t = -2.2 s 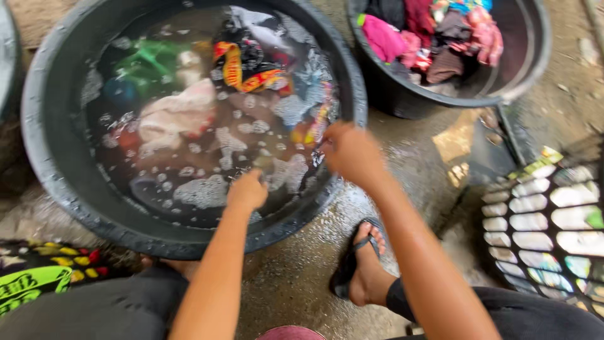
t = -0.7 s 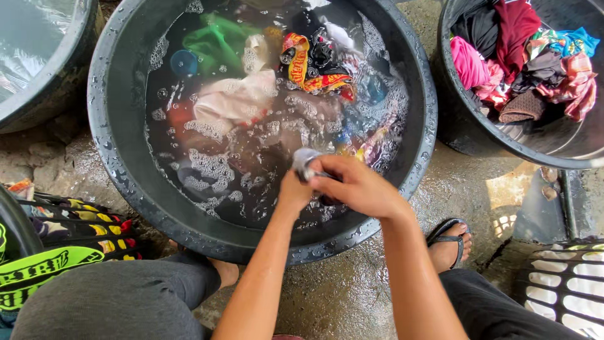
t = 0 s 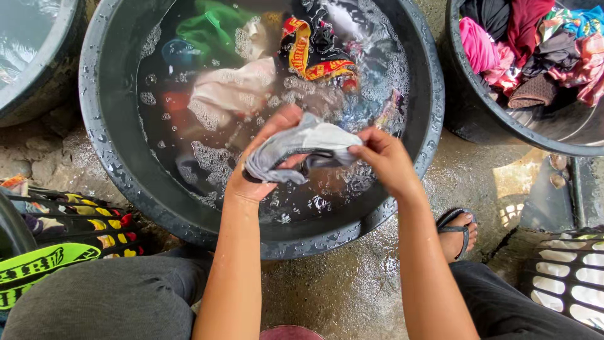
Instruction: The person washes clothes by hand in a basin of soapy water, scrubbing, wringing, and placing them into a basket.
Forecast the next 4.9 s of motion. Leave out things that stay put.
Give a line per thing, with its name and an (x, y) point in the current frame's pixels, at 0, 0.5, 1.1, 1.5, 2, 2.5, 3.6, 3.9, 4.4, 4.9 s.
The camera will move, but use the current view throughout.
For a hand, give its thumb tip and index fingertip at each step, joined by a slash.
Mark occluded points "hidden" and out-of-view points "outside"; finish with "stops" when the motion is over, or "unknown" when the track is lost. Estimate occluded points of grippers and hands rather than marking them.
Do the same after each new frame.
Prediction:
small grey and white garment: (302, 149) (331, 163) (328, 177) (326, 185) (313, 184) (314, 135) (326, 193) (347, 161) outside outside
left hand: (279, 145)/(293, 116) (314, 157)/(320, 129) (307, 151)/(323, 162) (324, 161)/(330, 180) (309, 184)/(305, 182) (313, 124)/(298, 135) (351, 184)/(335, 190) (322, 116)/(340, 170) (323, 160)/(318, 165) (283, 214)/(280, 207)
right hand: (352, 152)/(353, 147) (344, 155)/(334, 150) (302, 155)/(297, 166) (338, 131)/(342, 145) (327, 206)/(325, 193) (338, 149)/(324, 139) (287, 229)/(281, 218) (333, 164)/(341, 139) (560, 55)/(543, 70) (336, 169)/(343, 160)

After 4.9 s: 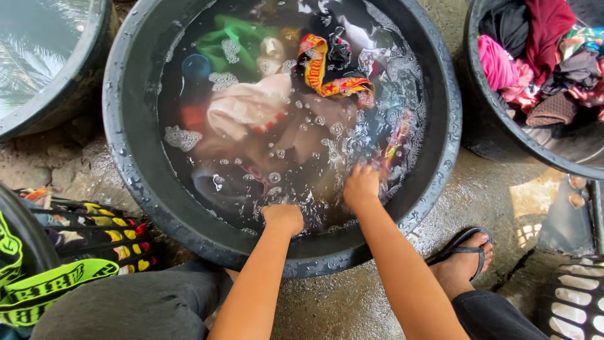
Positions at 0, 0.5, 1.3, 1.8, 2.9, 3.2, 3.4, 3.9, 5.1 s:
yellow and pink plaid garment: (394, 144) (370, 191) (372, 196) (345, 157) (338, 181) (381, 177) (408, 176) hidden outside
left hand: (293, 225)/(291, 218) (340, 190)/(340, 175) (330, 176)/(330, 167) (305, 159)/(302, 157) (346, 165)/(333, 163) (372, 139)/(379, 146) (438, 167)/(460, 174) (362, 196)/(358, 190) (374, 152)/(372, 155)
right hand: (348, 181)/(355, 172) (393, 176)/(386, 146) (395, 194)/(395, 169) (391, 153)/(410, 137) (385, 170)/(341, 166) (419, 164)/(397, 174) (329, 262)/(354, 238) (289, 242)/(298, 236) (553, 89)/(550, 87)

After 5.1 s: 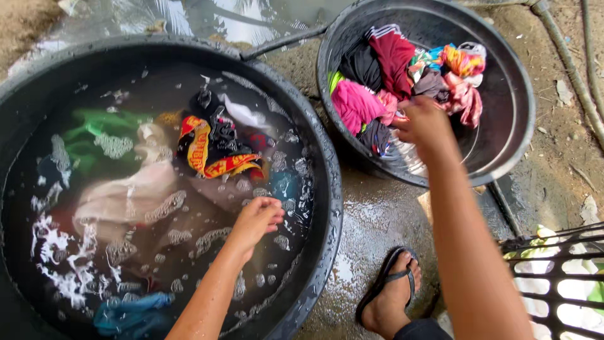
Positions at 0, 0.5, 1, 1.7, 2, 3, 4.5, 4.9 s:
light brown garment: (217, 198) (217, 198) (227, 253) (262, 231) (214, 236) (226, 226) (237, 234) (249, 249)
left hand: (278, 203)/(280, 204) (208, 290)/(206, 287) (218, 274)/(212, 238) (217, 232)/(212, 238) (126, 237)/(141, 213) (191, 257)/(204, 222) (227, 268)/(219, 257) (178, 244)/(177, 233)
right hand: (404, 103)/(404, 100) (248, 197)/(231, 173) (220, 276)/(239, 270) (325, 222)/(327, 191) (272, 258)/(265, 229) (253, 280)/(251, 236) (253, 237)/(254, 223) (293, 196)/(287, 192)

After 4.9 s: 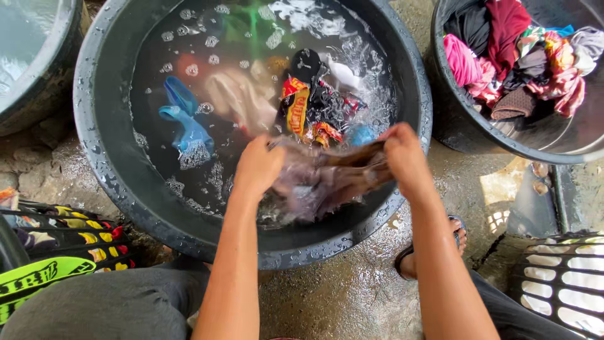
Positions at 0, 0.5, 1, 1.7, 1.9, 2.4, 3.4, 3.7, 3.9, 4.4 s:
light brown garment: (326, 177) (350, 162) (414, 166) (398, 176) (399, 179) (364, 178) (341, 215) (310, 188) (329, 181) (554, 95)
left hand: (279, 147)/(273, 141) (344, 146)/(337, 129) (339, 169)/(325, 136) (349, 198)/(349, 138) (367, 202)/(355, 149) (311, 165)/(342, 158) (362, 183)/(351, 162) (353, 180)/(347, 162) (335, 145)/(310, 131) (348, 142)/(337, 139)
right hand: (386, 138)/(381, 133) (351, 159)/(361, 141) (463, 208)/(483, 189) (446, 153)/(438, 148) (439, 150)/(421, 142) (390, 139)/(393, 122) (298, 245)/(284, 229) (279, 218)/(285, 212) (288, 230)/(285, 224) (559, 102)/(602, 100)

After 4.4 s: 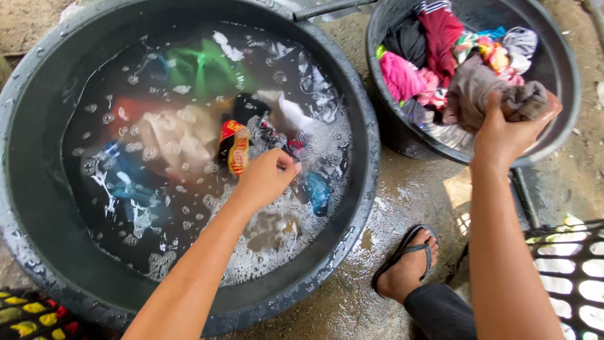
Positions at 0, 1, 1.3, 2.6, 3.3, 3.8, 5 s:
light brown garment: (483, 94) (451, 127) stops
black underwear with red and yellow waistband: (247, 137) (253, 205) (266, 200) (238, 189) (229, 208) (262, 225) (494, 39)
left hand: (303, 165)/(294, 162) (217, 157)/(237, 157) (253, 177)/(274, 186) (202, 182)/(249, 161) (286, 179)/(299, 171) (309, 215)/(309, 215) (275, 192)/(264, 183)
right hand: (492, 99)/(529, 91) (291, 196)/(284, 189) (283, 186)/(286, 172) (263, 183)/(277, 145) (219, 260)/(243, 239) (255, 268)/(247, 251) (384, 94)/(393, 83)

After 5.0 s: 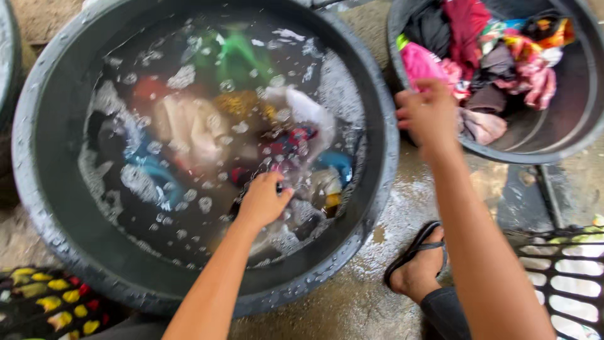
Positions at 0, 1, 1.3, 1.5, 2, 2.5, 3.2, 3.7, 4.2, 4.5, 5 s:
dark brown underwear with red waistband: (288, 146) (333, 174) (283, 182) (281, 195) (257, 173) (275, 175) (285, 170) (276, 185) (295, 212) (289, 229) (306, 198)
left hand: (291, 190)/(280, 180) (270, 197)/(265, 182) (282, 198)/(271, 196) (275, 209)/(271, 211) (172, 126)/(184, 126) (196, 173)/(192, 174) (259, 164)/(264, 151) (270, 166)/(252, 173) (312, 184)/(322, 183) (334, 205)/(327, 205) (297, 193)/(301, 192)
right hand: (405, 95)/(414, 84) (387, 139)/(404, 128) (303, 186)/(318, 165) (291, 209)/(274, 190) (330, 200)/(325, 179) (371, 169)/(368, 170) (292, 196)/(295, 189) (306, 198)/(282, 178) (253, 269)/(295, 246) (253, 271)/(263, 257) (249, 241)/(239, 220)

